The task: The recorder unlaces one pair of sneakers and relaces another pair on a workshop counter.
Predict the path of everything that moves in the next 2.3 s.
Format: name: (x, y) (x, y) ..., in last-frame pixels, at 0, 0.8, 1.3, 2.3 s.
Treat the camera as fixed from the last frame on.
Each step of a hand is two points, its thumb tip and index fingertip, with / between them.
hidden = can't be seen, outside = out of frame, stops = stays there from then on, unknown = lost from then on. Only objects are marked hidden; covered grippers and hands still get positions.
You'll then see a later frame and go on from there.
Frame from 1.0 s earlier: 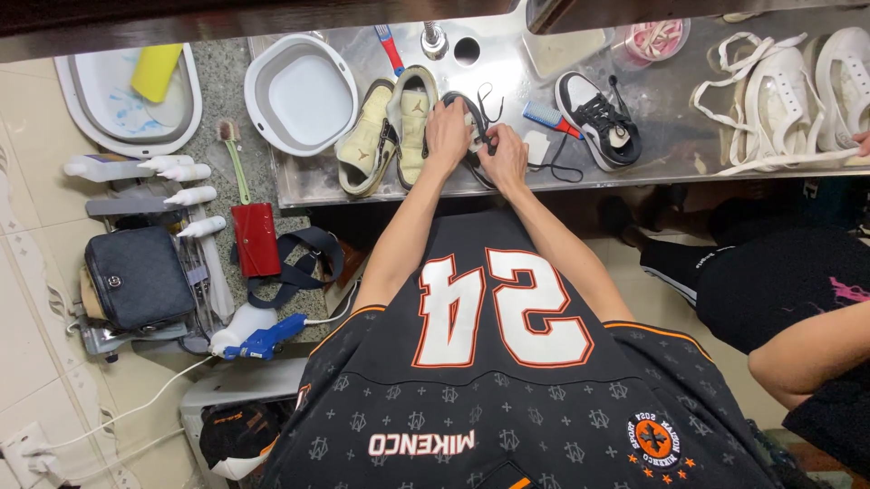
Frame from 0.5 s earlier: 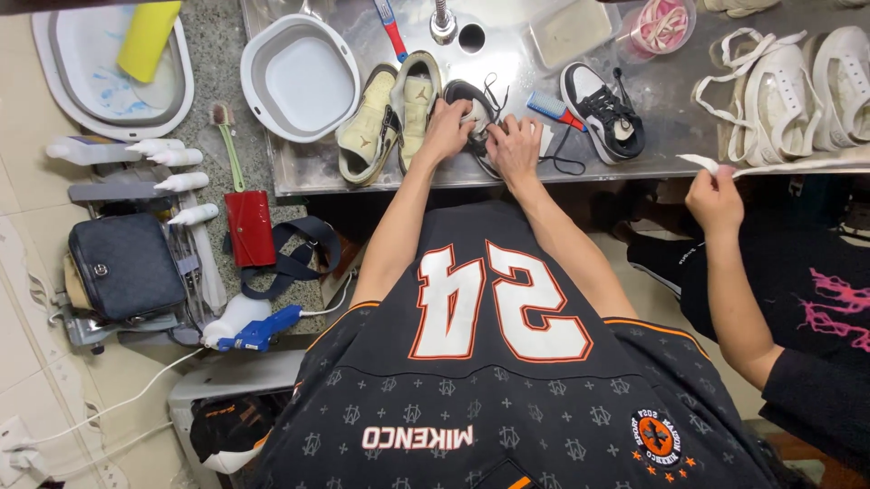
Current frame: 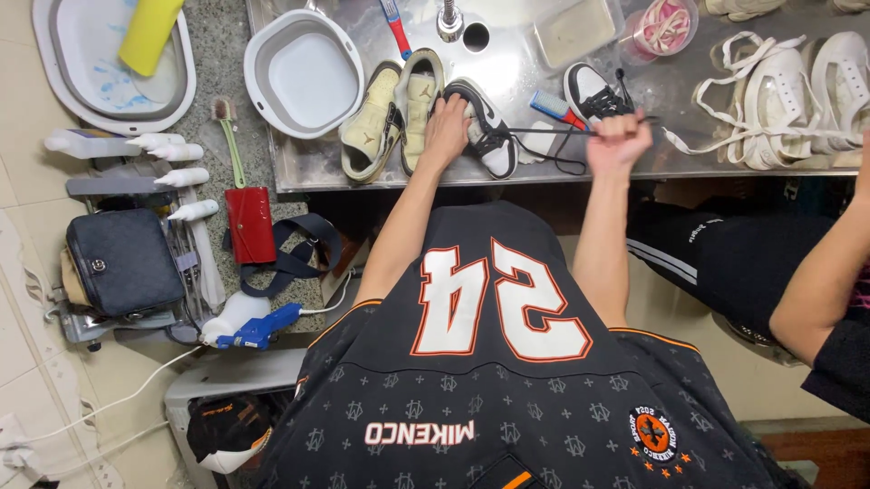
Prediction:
black and white sneaker: (483, 128) (469, 117) (463, 117) (467, 128)
black shoelace: (546, 132) (480, 122) (479, 118) (446, 148)
left hand: (468, 122)/(465, 105) (465, 123)/(460, 120) (466, 124)/(461, 124) (422, 130)/(411, 129)
right hand: (645, 109)/(636, 130) (475, 126)/(470, 102) (476, 128)/(470, 104) (479, 143)/(480, 120)

